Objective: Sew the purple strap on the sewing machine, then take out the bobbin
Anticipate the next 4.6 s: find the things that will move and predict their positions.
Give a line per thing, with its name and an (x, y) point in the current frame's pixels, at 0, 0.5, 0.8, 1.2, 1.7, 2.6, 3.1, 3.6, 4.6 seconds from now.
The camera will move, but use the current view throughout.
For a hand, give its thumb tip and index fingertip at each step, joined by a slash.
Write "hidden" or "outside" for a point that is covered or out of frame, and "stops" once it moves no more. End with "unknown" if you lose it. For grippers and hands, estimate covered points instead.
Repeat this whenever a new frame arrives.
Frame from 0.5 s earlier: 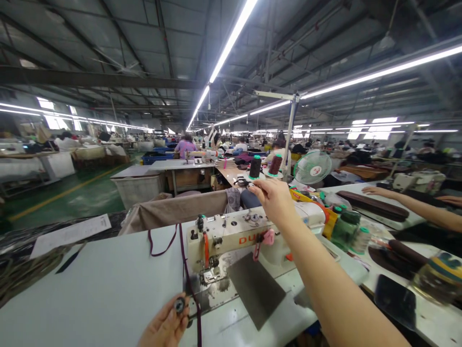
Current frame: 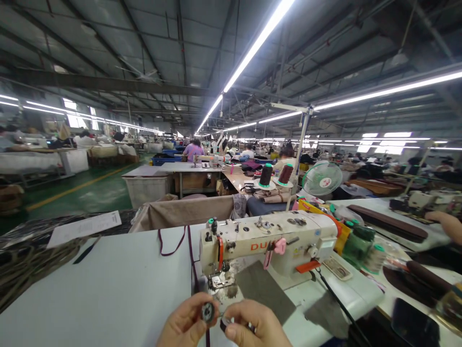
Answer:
metal bobbin case: (196, 314) (204, 321) (206, 324) (208, 325) (212, 342) outside outside outside (164, 335)
silver thread bobbin: (225, 323) (205, 337) (205, 333) (205, 326) (209, 342) outside outside outside (164, 335)
right hand: (224, 328)/(221, 325) (208, 318)/outside (212, 314)/outside (222, 303)/(228, 323) (225, 299)/(219, 316) (271, 228)/(264, 222) (270, 227)/(258, 221) (283, 255)/(281, 258) (223, 328)/outside

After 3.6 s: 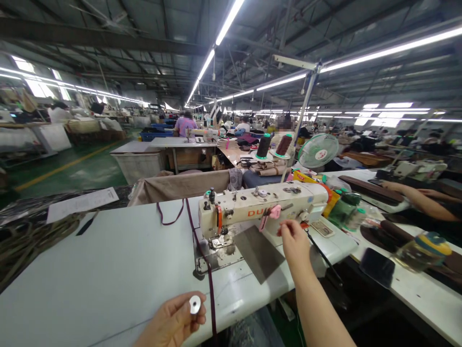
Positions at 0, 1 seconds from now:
metal bobbin case: (195, 305) (173, 285)
silver thread bobbin: (194, 305) (173, 285)
left hand: (192, 300)/(202, 297) (170, 284)/(179, 278)
right hand: (278, 219)/(276, 221) (225, 277)/(228, 291)

